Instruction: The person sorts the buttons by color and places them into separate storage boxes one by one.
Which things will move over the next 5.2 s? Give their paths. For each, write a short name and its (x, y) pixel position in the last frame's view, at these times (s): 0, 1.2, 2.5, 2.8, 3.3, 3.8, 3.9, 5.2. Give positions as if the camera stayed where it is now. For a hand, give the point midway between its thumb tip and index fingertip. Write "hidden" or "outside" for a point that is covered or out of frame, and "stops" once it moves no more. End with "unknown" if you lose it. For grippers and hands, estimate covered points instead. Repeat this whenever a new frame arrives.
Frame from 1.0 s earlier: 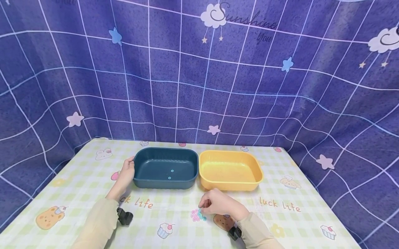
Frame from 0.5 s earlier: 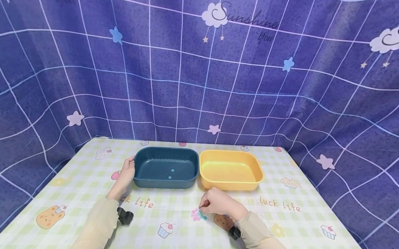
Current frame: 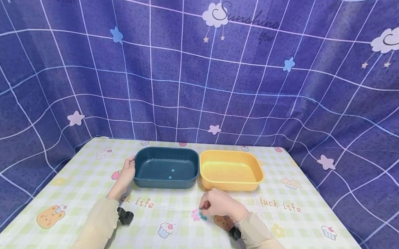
small teal button: (201, 210) (200, 206) (201, 191) (200, 186) (198, 180) (192, 172) (191, 171) (178, 166)
right hand: (196, 211) (198, 206) (201, 193) (199, 189) (194, 182) (188, 173) (187, 172) (174, 166)

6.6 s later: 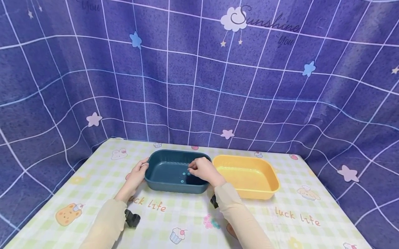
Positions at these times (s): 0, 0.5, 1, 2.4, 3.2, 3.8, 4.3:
right hand: (184, 168) (186, 168) (188, 169) (199, 182) (202, 189) (207, 200) (209, 207)

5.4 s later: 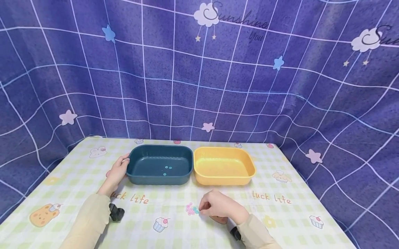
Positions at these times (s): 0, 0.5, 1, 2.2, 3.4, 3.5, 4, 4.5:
small teal button: (199, 213) (200, 212) (199, 210) (198, 190) (182, 172) (180, 170) (175, 166) (172, 164)
right hand: (196, 212) (196, 213) (196, 211) (196, 190) (178, 173) (176, 171) (171, 166) (167, 164)

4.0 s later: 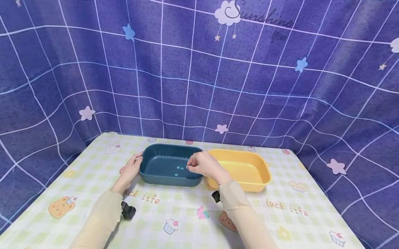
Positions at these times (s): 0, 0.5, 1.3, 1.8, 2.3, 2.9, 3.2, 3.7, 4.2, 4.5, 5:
right hand: (184, 167) (180, 165) (177, 166) (177, 166) (179, 165) (181, 167) (185, 168) (190, 171) (194, 177) (197, 182) (200, 188)

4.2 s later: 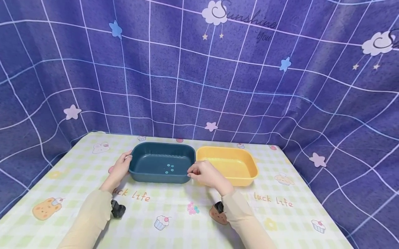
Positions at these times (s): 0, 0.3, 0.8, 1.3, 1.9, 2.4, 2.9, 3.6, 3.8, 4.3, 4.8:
small teal button: (197, 211) (197, 211) (197, 211) (197, 211) (197, 211) (197, 211) (197, 211) (197, 211) (197, 211) (198, 208) (199, 202)
right hand: (184, 174) (187, 178) (190, 185) (192, 191) (192, 198) (194, 205) (194, 210) (193, 213) (193, 213) (195, 211) (197, 204)

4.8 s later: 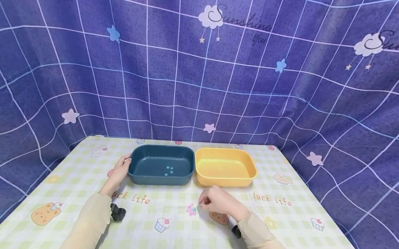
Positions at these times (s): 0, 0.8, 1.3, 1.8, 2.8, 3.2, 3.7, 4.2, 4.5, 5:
small teal button: (199, 203) (197, 186) (193, 178) (190, 173) (181, 168) (178, 167) (173, 166) (168, 165) (167, 164) (164, 164)
right hand: (196, 205) (194, 187) (190, 179) (185, 174) (176, 169) (174, 167) (169, 166) (164, 165) (162, 165) (160, 164)

